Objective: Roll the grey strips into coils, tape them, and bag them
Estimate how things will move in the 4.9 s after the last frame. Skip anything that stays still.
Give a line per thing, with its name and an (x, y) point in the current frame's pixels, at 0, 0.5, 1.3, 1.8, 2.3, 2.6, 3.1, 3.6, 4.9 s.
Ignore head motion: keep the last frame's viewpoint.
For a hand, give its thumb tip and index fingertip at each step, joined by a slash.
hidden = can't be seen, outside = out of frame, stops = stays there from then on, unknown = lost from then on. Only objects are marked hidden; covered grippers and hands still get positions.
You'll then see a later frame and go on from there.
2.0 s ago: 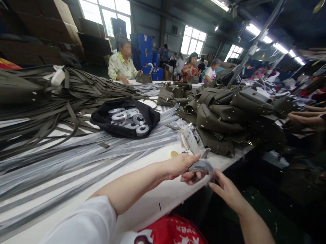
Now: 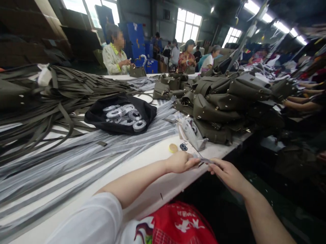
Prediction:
grey plastic-sleeved strip: (203, 161) (194, 160) (189, 176) (172, 200) (170, 194) (171, 196) (171, 196) (171, 197) (180, 207)
white tape strip: hidden hidden hidden hidden hidden (165, 156) (162, 157) (166, 151) (198, 213)
left hand: (201, 161)/(191, 170) (189, 145)/(198, 156) (187, 164)/(191, 166) (177, 185)/(176, 193) (172, 178)/(176, 184) (175, 181)/(176, 188) (175, 181)/(176, 187) (175, 181)/(177, 187) (189, 188)/(189, 197)
right hand: (209, 165)/(208, 169) (202, 160)/(192, 159) (188, 176)/(188, 175) (181, 150)/(180, 155) (185, 136)/(186, 139) (175, 165)/(176, 166) (169, 161)/(169, 162) (171, 159)/(171, 160) (194, 208)/(197, 217)

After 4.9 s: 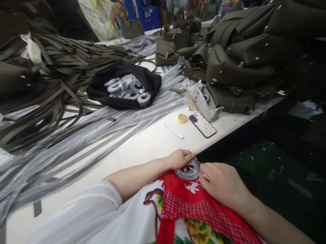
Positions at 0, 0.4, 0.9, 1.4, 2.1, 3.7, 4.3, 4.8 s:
grey plastic-sleeved strip: (187, 170) (188, 172) (192, 174) (189, 172) (181, 170) (193, 128) (187, 129) (146, 98)
white tape strip: (205, 176) (200, 167) (197, 164) (193, 161) (187, 159) (193, 130) (187, 132) hidden
left hand: (197, 156)/(197, 163) (194, 158)/(194, 163) (198, 163)/(194, 170) (194, 160)/(192, 165) (194, 166)/(191, 165) (195, 127)/(192, 127) (189, 126)/(188, 129) (150, 103)/(152, 99)
right hand: (202, 172)/(204, 179) (197, 167)/(201, 171) (194, 155)/(194, 164) (197, 154)/(191, 159) (195, 165)/(189, 162) (199, 132)/(197, 138) (189, 135)/(186, 140) unknown

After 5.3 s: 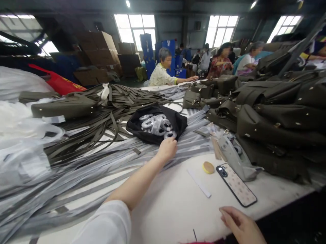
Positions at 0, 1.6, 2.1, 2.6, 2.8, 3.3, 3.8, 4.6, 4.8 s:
grey plastic-sleeved strip: hidden (179, 142) (217, 177) (249, 229) (236, 225) (225, 205) (234, 192) (238, 188) (240, 189)
left hand: (175, 146)/(173, 144) (180, 154)/(183, 161) (210, 156)/(212, 161) (254, 215)/(259, 233) (258, 241)/outside (225, 178)/(234, 190) (239, 187)/(260, 202) (240, 193)/(262, 204) (250, 208)/(265, 211)
right hand: (220, 209)/(217, 210) (203, 198)/(202, 184) unknown

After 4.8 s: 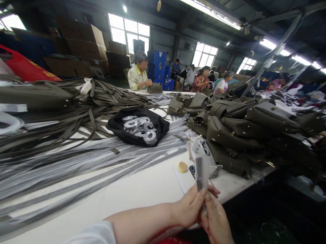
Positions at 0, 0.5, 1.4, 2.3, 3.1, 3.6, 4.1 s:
grey plastic-sleeved strip: (202, 180) (198, 206) (192, 187) (190, 194) (199, 180) (194, 150) (201, 197)
left hand: (205, 190)/(217, 195) (191, 182)/(193, 211) (180, 151)/(184, 150) (191, 171)/(195, 170) (194, 164)/(202, 189) (184, 131)/(198, 135) (199, 184)/(195, 208)
right hand: (205, 193)/(198, 196) (214, 220)/(216, 221) (202, 222)/(204, 238) (193, 236)/outside (215, 204)/(210, 203) (199, 202)/(194, 201) (213, 206)/(209, 198)

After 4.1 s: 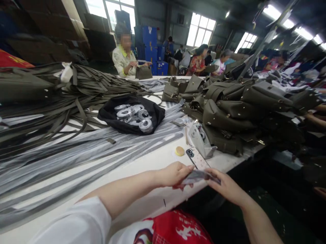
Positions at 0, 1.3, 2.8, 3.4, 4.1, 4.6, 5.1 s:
grey plastic-sleeved strip: (197, 176) (187, 157) (194, 176) (186, 188) (174, 202) stops
left hand: (194, 165)/(191, 186) (185, 141)/(192, 156) (193, 163)/(197, 169) (185, 172)/(187, 176) (174, 186)/(179, 190) (175, 188)/(179, 191) (175, 184)/(177, 190)
right hand: (207, 182)/(204, 176) (210, 181)/(206, 175) (197, 176)/(192, 174) (184, 189)/(182, 187) (192, 160)/(192, 153) (182, 166)/(182, 161) (182, 164)/(182, 165)

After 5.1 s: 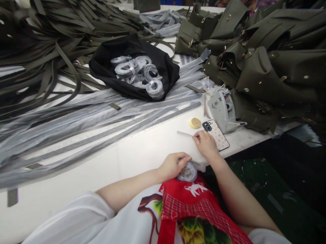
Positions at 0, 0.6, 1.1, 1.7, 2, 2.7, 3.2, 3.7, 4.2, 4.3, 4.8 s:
grey plastic-sleeved strip: (187, 171) (181, 163) (182, 161) (183, 160) (183, 160) (184, 160) (183, 160) (182, 164) (189, 160) (191, 165) (199, 187)
white tape strip: (186, 135) (186, 134) (185, 132) (185, 132) (185, 132) (185, 132) (185, 132) (188, 129) (205, 171) (206, 173) (210, 184)
left hand: (190, 158)/(191, 162) (187, 153)/(189, 156) (187, 152)/(189, 156) (187, 151)/(189, 155) (186, 152)/(189, 155) (186, 152)/(189, 155) (187, 152)/(189, 155) (187, 152)/(189, 155) (191, 147)/(191, 151) (196, 152)/(196, 156) (207, 176)/(203, 178)
right hand: (196, 137)/(196, 138) (193, 143)/(191, 139) (194, 141)/(191, 139) (195, 141)/(192, 139) (194, 141)/(192, 139) (195, 142)/(192, 139) (196, 143)/(193, 139) (197, 133)/(197, 135) (199, 167)/(204, 174) (198, 167)/(201, 172) (208, 174)/(208, 178)

